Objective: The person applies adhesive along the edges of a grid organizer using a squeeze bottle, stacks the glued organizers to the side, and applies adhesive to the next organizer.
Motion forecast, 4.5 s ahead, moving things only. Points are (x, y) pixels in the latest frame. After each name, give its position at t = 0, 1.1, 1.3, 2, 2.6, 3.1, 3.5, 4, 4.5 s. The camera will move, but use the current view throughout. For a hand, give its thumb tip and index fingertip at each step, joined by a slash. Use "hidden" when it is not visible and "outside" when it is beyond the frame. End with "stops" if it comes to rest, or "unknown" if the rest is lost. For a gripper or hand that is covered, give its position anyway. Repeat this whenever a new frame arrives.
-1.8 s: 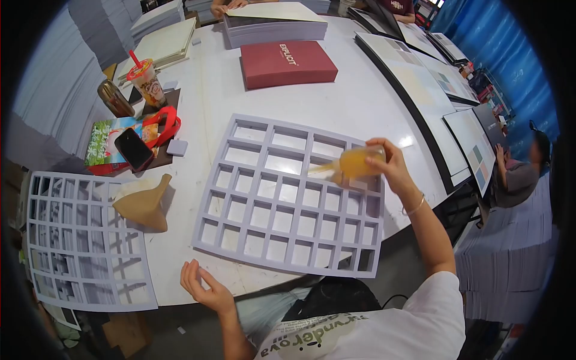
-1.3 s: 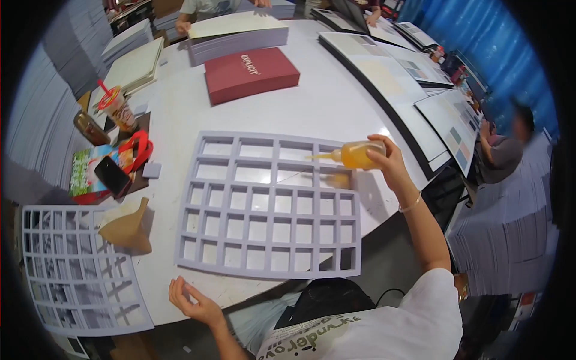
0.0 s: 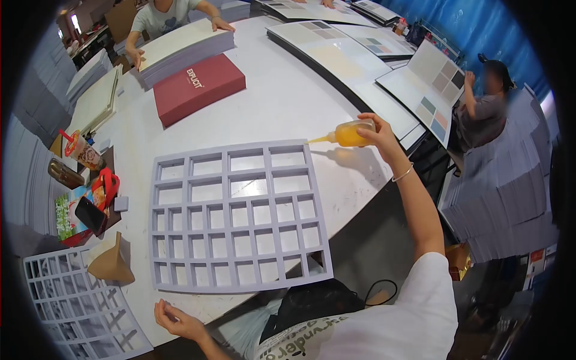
squeeze bottle of amber glue: (353, 134) (390, 234) (387, 235) (382, 214) (359, 154) (347, 140) (349, 141) (321, 153) (245, 184)
white grid organizer: (238, 216) (234, 216) (235, 215) (169, 62) stops
white grid organizer: hidden hidden hidden (232, 228) (277, 211) (273, 209) (272, 210) (276, 211) (279, 213)
left hand: (166, 308)/(160, 301) (223, 302)/(193, 257) (219, 295)/(199, 253) (177, 151)/(144, 121) (229, 298)/(216, 284) (232, 290)/(221, 283) stops
right hand: (359, 131)/(359, 118) (407, 233)/(398, 211) (404, 235)/(394, 215) (403, 213)/(394, 198) (369, 154)/(375, 147) (348, 142)/(360, 134) (350, 143)/(363, 134) (327, 153)/(337, 144) (249, 183)/(260, 169)

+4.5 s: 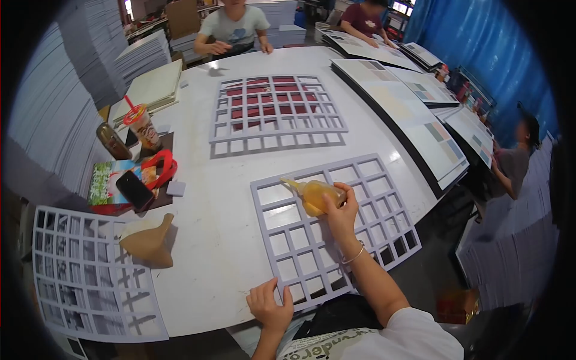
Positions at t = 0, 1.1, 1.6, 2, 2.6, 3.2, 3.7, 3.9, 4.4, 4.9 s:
squeeze bottle of amber glue: (319, 196) (419, 196) (400, 198) (360, 220) (400, 221) (436, 227) (402, 253) (381, 266) (402, 259) (445, 242)
white grid organizer: (337, 229) (331, 207) (326, 208) stops
left hand: (284, 289)/(276, 282) (298, 278)/(291, 271) (298, 281)/(292, 274) (296, 280)/(292, 273) (296, 285)/(291, 276) (296, 300)/(289, 289) (291, 296)/(289, 287) (292, 295)/(291, 287) (288, 294)/(289, 285) (294, 291)/(292, 282)
right hand: (324, 196)/(333, 186) (423, 194)/(430, 191) (407, 198)/(413, 192) (365, 222)/(374, 211) (408, 220)/(411, 213) (441, 226)/(446, 221) (407, 254)/(414, 244) (386, 269)/(395, 256) (412, 258)/(412, 249) (450, 243)/(456, 237)

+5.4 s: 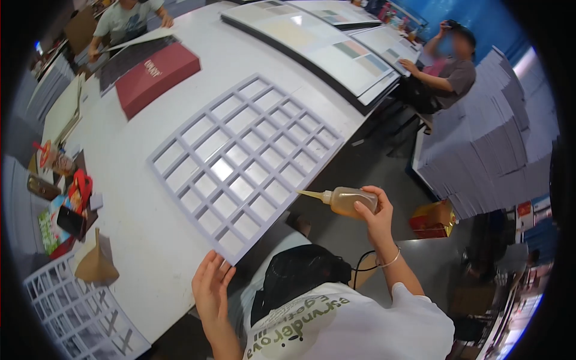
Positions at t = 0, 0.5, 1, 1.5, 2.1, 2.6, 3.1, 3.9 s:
squeeze bottle of amber glue: (351, 202) (293, 255) (283, 190) (153, 146) (141, 164) (151, 199) (178, 137) (221, 107)
white grid organizer: (245, 162) (245, 162) (229, 175) (206, 192) stops
left hand: (208, 263)/(214, 253) (208, 264)/(214, 253) (172, 272)/(175, 262) (158, 293)/(148, 292) (157, 291)/(147, 290) (155, 300)/(141, 301) (156, 300)/(143, 300) (157, 299)/(145, 297)
right hand: (356, 204)/(363, 188) (302, 258)/(306, 237) (299, 185)/(297, 161) (155, 143)/(158, 126) (141, 161)/(141, 146) (153, 192)/(151, 176) (179, 132)/(180, 118) (223, 102)/(225, 90)

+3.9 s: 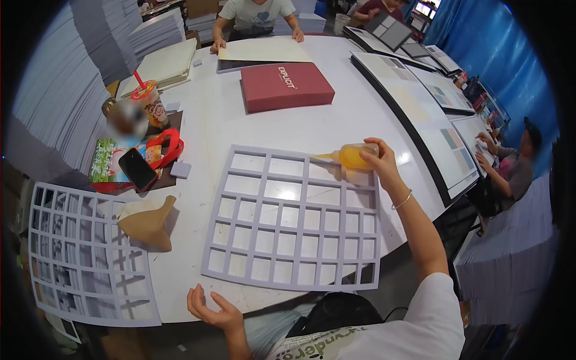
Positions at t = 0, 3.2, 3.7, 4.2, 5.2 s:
squeeze bottle of amber glue: (356, 157) hidden hidden hidden (397, 168)

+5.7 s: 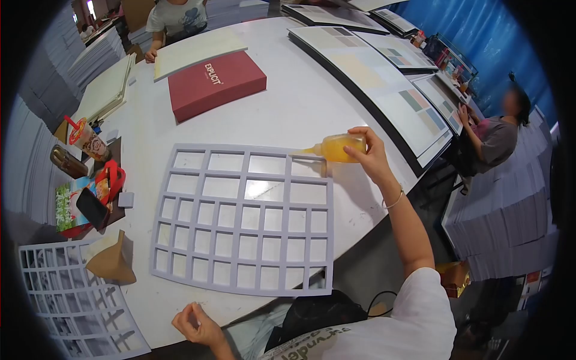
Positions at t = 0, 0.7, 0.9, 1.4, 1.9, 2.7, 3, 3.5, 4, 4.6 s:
squeeze bottle of amber glue: (341, 148) (340, 148) (341, 152) (339, 202) (340, 254) (379, 163) (384, 206) (386, 266) (379, 208) (382, 209)
white grid organizer: (241, 219) (241, 219) (241, 219) (241, 219) (241, 219) (241, 219) (241, 219) (241, 219) (240, 215) (225, 151)
left hand: (192, 307)/(189, 307) (188, 308)/(183, 304) (188, 308)/(183, 304) (188, 307)/(184, 303) (188, 306)/(184, 302) (188, 306)/(183, 303) (189, 305)/(182, 302) (196, 310)/(184, 298) (210, 293)/(207, 244) (208, 236)/(193, 186)
right hand: (345, 149)/(349, 135) (343, 151)/(348, 136) (344, 155)/(348, 140) (345, 206)/(347, 188) (349, 250)/(347, 231) (383, 163)/(386, 151) (389, 206)/(391, 191) (397, 265)/(396, 246) (391, 208)/(385, 194) (394, 209)/(387, 199)

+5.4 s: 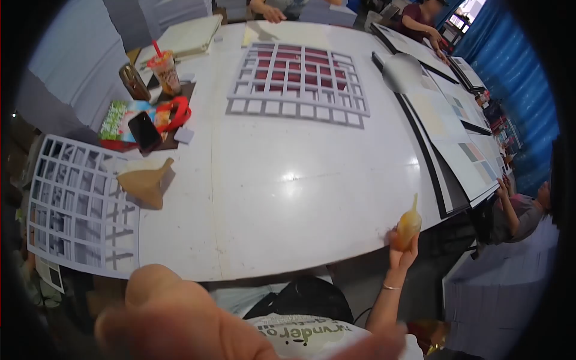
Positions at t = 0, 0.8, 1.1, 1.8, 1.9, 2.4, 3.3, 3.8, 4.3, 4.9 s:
squeeze bottle of amber glue: (408, 229) (408, 224) (407, 223) (403, 221) (405, 212) (407, 210) (406, 211) (409, 218) (409, 215) (417, 203)
bunch of white grid organizers: (83, 205) (83, 205) (83, 205) (83, 208) (83, 208) (83, 210) (66, 191) (65, 198) (63, 195) (49, 185)
left hand: outside (306, 356)/(322, 352) outside outside outside (115, 280)/(106, 285) (50, 246)/(53, 248) (54, 250)/(56, 253) (41, 247)/(60, 254) (25, 251)/(28, 240)
right hand: (418, 234)/(413, 222) (417, 233)/(410, 220) (416, 232)/(411, 221) (414, 228)/(411, 217) (414, 227)/(410, 216) (419, 217)/(413, 206) (419, 224)/(409, 205) (422, 226)/(411, 206) (419, 221)/(408, 204) (425, 209)/(414, 200)

